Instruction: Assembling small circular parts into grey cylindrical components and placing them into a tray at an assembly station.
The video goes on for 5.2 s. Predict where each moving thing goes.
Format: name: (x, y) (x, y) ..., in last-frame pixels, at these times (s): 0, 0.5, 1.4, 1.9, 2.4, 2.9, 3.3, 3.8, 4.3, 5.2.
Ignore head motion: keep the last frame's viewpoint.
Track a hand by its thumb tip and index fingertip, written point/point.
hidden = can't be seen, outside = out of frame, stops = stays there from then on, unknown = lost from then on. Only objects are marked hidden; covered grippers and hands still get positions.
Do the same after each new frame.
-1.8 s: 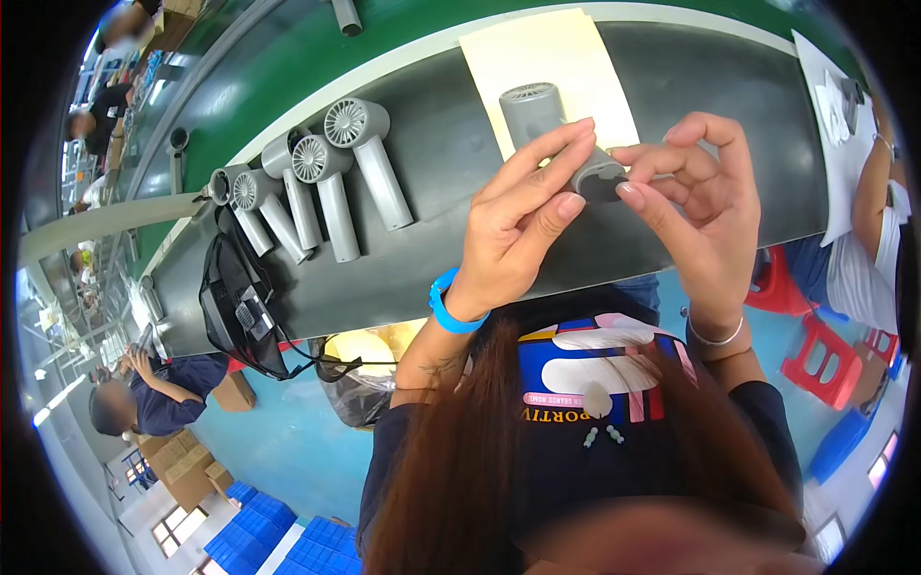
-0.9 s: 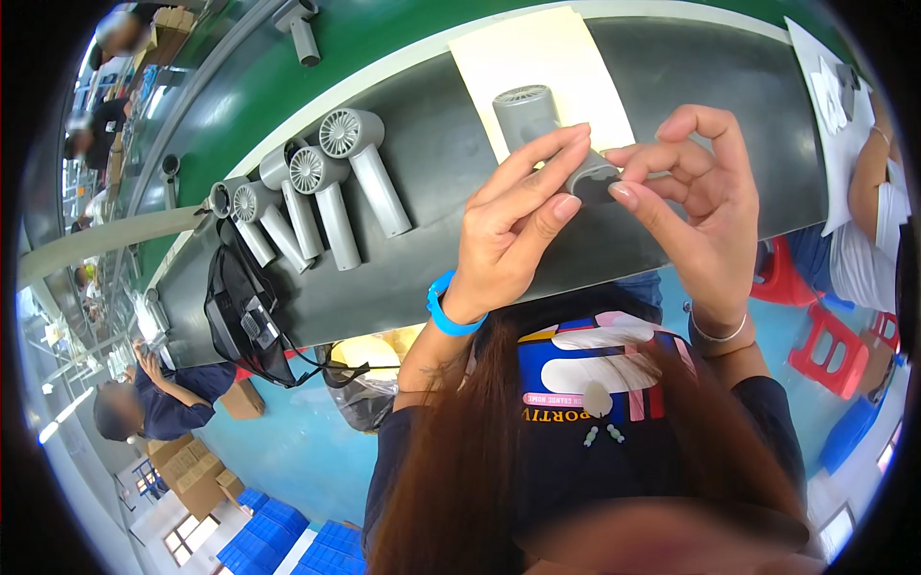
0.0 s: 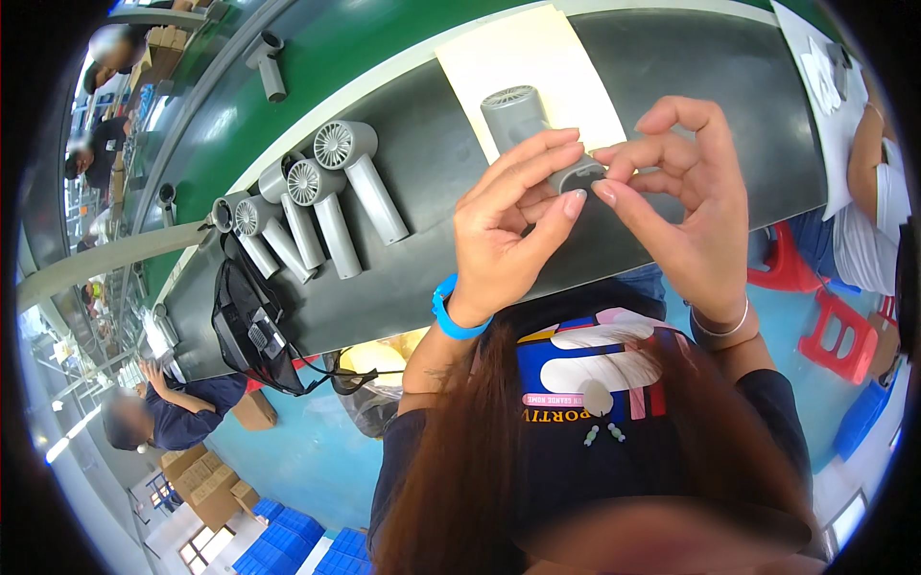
grey handheld fan housing: (540, 139) (541, 142) (490, 158) (508, 135) (523, 198) (477, 199) (438, 196) (415, 210) (443, 194) (407, 124)
black oval sticker: (580, 183) (584, 184) (500, 146) (526, 116) (532, 131) (496, 176) (463, 164) (444, 185) (474, 170) (495, 148)
left hand: (574, 202)/(576, 145) (580, 200)/(583, 151) (523, 149)/(506, 123) (463, 99)/(520, 102) (449, 130)/(525, 123) (422, 171)/(489, 149) (381, 172)/(451, 148) (378, 197)/(427, 167) (415, 183)/(450, 154) (464, 162)/(459, 118)
right hand: (612, 185)/(643, 121) (619, 185)/(631, 148) (523, 160)/(507, 125) (527, 156)/(521, 118) (536, 221)/(528, 171) (507, 204)/(505, 160) (481, 205)/(471, 161) (472, 199)/(455, 166) (489, 196)/(473, 158) (509, 131)/(424, 97)

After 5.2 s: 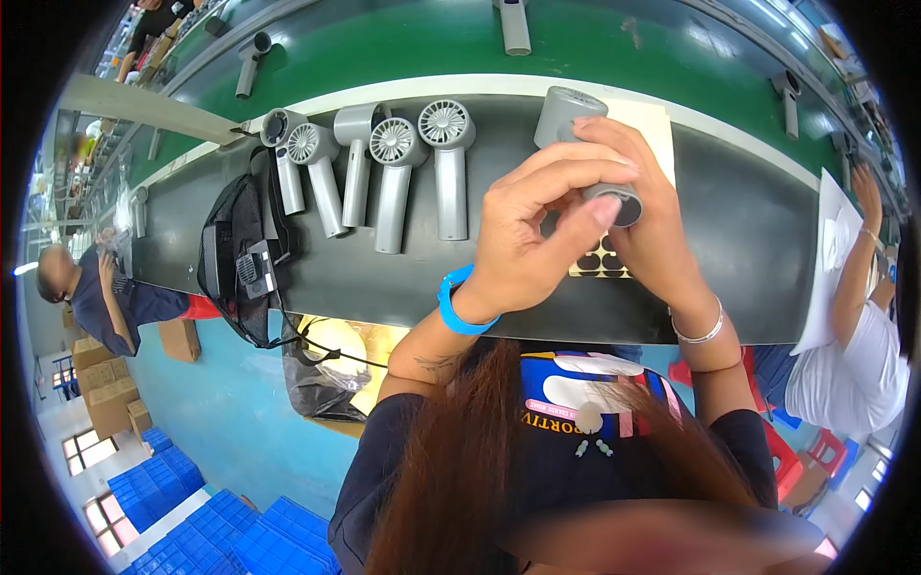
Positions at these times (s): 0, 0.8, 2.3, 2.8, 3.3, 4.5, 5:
grey handheld fan housing: (587, 155) (593, 124) (566, 2) stops
grey handheld fan housing: (514, 23) (514, 23) (459, 38) (629, 185) (631, 193) (665, 223) (667, 222)
black oval sticker: (620, 208) (592, 109) hidden hidden hidden hidden hidden
black oval sticker: hidden hidden hidden (608, 239) (606, 242) (662, 259) (662, 258)
left hand: (605, 209)/(623, 175) (583, 164)/(568, 92) outside (627, 179)/(615, 120) (630, 204)/(628, 156) (641, 270)/(662, 225) (642, 267)/(662, 225)
right hand: (615, 196)/(584, 136) (577, 159)/(602, 134) (678, 117)/(667, 93) (626, 239)/(630, 231) (621, 244)/(627, 238) (684, 262)/(722, 229) (683, 259)/(722, 230)

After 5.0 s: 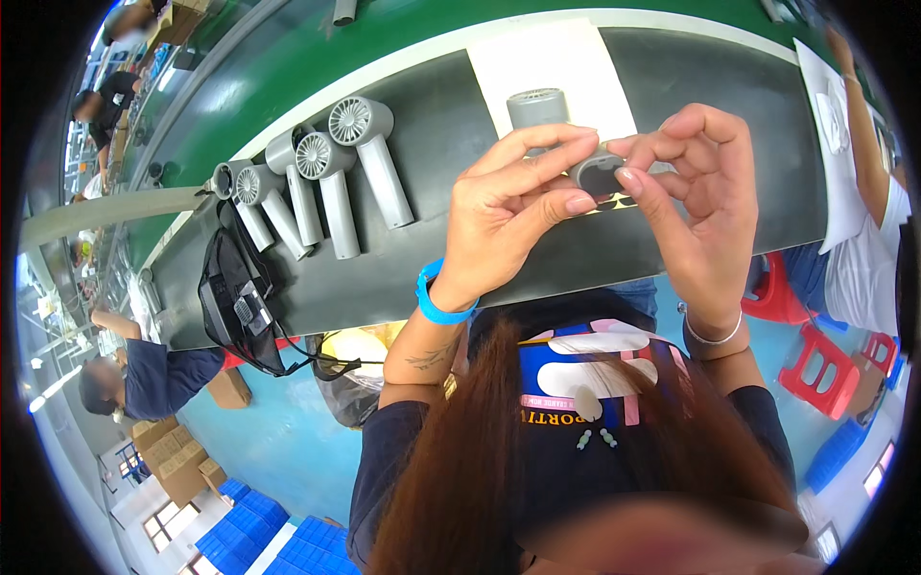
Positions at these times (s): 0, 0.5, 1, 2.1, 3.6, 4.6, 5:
grey handheld fan housing: (561, 135) (561, 132) (565, 133) (553, 136) (552, 140) (511, 88) outside
black oval sticker: (600, 180) (601, 178) (607, 181) (577, 180) (593, 186) (542, 151) hidden
left hand: (585, 198)/(592, 141) (587, 195)/(595, 141) (590, 197)/(602, 150) (561, 193)/(568, 151) (586, 207)/(583, 156) (472, 155)/(496, 118) (375, 29)/(351, 41)
right hand: (629, 173)/(665, 123) (628, 174)/(665, 121) (632, 180)/(666, 125) (635, 174)/(638, 144) (615, 180)/(617, 162) (568, 119)/(505, 90) outside

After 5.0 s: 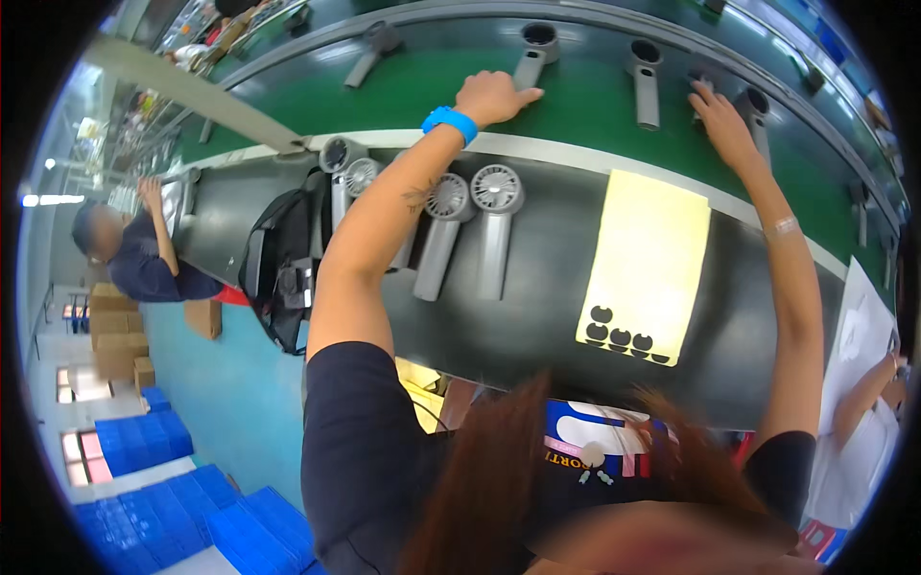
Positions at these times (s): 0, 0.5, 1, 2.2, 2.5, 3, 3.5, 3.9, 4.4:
grey handheld fan housing: (701, 92) hidden hidden hidden hidden hidden (581, 88) stops
grey handheld fan housing: (534, 57) (581, 125) (649, 267) (667, 293) (667, 291) (667, 291) (667, 292) (669, 295) (655, 286)
black oval sticker: (642, 342) (642, 342) (632, 335) (673, 333) (675, 333) (674, 333) (673, 333) (672, 333) (656, 329)
left hand: (532, 98)/(503, 93) (566, 91)/(560, 59) (649, 282)/(658, 248) (653, 343)/(681, 302) (651, 334)/(679, 303) unknown
right hand: (713, 121)/(691, 97) (652, 281)/(650, 268) (648, 339)/(653, 335) (695, 338)/(727, 319) (697, 335)/(726, 316) (696, 335)/(723, 315) (696, 336)/(722, 318) (700, 341)/(724, 310) (685, 289)/(674, 262)

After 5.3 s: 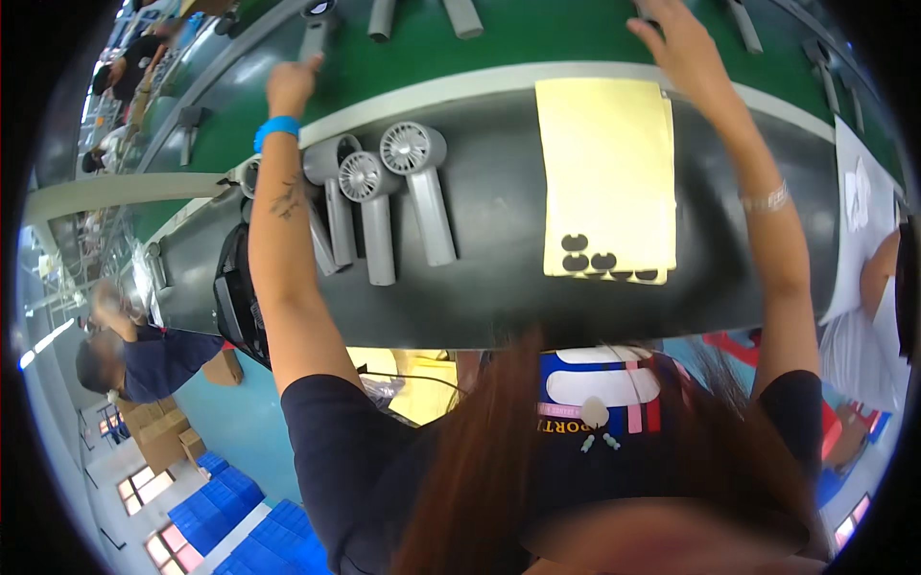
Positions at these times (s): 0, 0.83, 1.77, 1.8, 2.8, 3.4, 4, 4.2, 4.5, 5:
grey handheld fan housing: (646, 10) hidden hidden hidden (381, 19) stops
grey handheld fan housing: (315, 34) (589, 213) (626, 236) (626, 236) (633, 234) (631, 236) (630, 237) (635, 240) stops
black oval sticker: (603, 262) hidden (641, 243) (642, 243) (640, 242) (640, 244) (639, 244) (640, 244) stops
left hand: (320, 55)/(295, 74) (587, 209)/(577, 164) (615, 259)/(634, 207) (615, 258)/(634, 208) (618, 258)/(635, 208) (618, 259)/(635, 210) (617, 257)/(635, 211) (622, 258)/(636, 211) (628, 264)/(639, 215) (631, 263)/(643, 218)
right hand: (637, 27)/(637, 6) (593, 243)/(596, 236) (669, 248)/(702, 224) (669, 248)/(702, 223) (667, 244)/(697, 224) (670, 246)/(701, 226) (668, 248)/(700, 224) (669, 248)/(700, 224) (671, 251)/(701, 228) (680, 246)/(709, 220)

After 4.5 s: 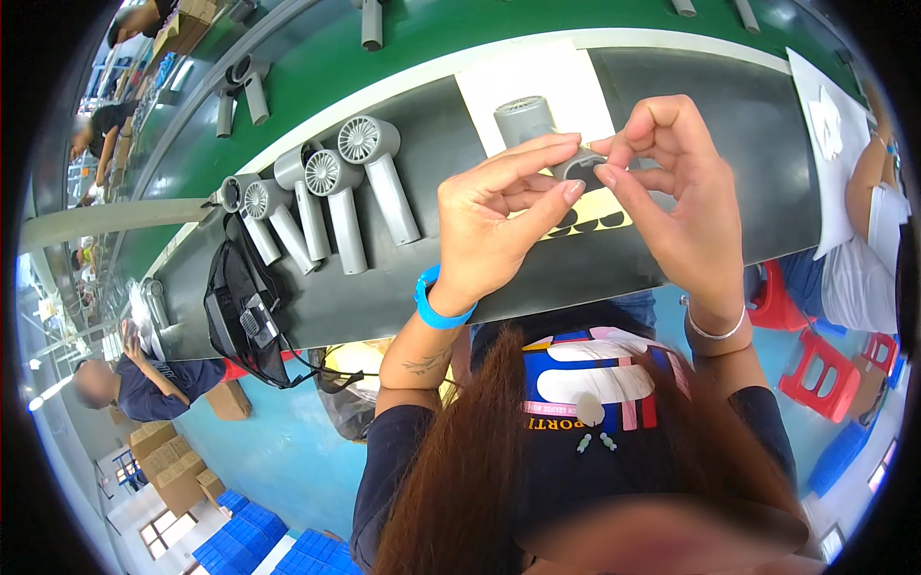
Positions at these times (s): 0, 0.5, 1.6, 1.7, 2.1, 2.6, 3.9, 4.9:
grey handheld fan housing: (545, 138) (545, 134) outside outside outside outside hidden hidden
grey handheld fan housing: (253, 89) (253, 89) (223, 113) (225, 116) (212, 119) (222, 167) (522, 151) (547, 168)
grey handheld fan: hidden hidden outside outside outside outside (668, 97) (668, 97)
black oval sticker: hidden hidden (561, 218) (561, 218) (561, 218) (561, 218) (561, 218) (629, 204)
left hand: (572, 193)/(569, 142) (576, 194)/(575, 146) (240, 125)/(230, 138) (235, 133)/(226, 146) (212, 139)/(200, 149) (154, 193)/(117, 182) (516, 154)/(490, 103) (550, 181)/(553, 140)
right hand: (608, 167)/(628, 133) (618, 163)/(634, 123) outside outside (528, 13)/outside (406, 6)/outside (680, 175)/(681, 160) (642, 203)/(648, 190)

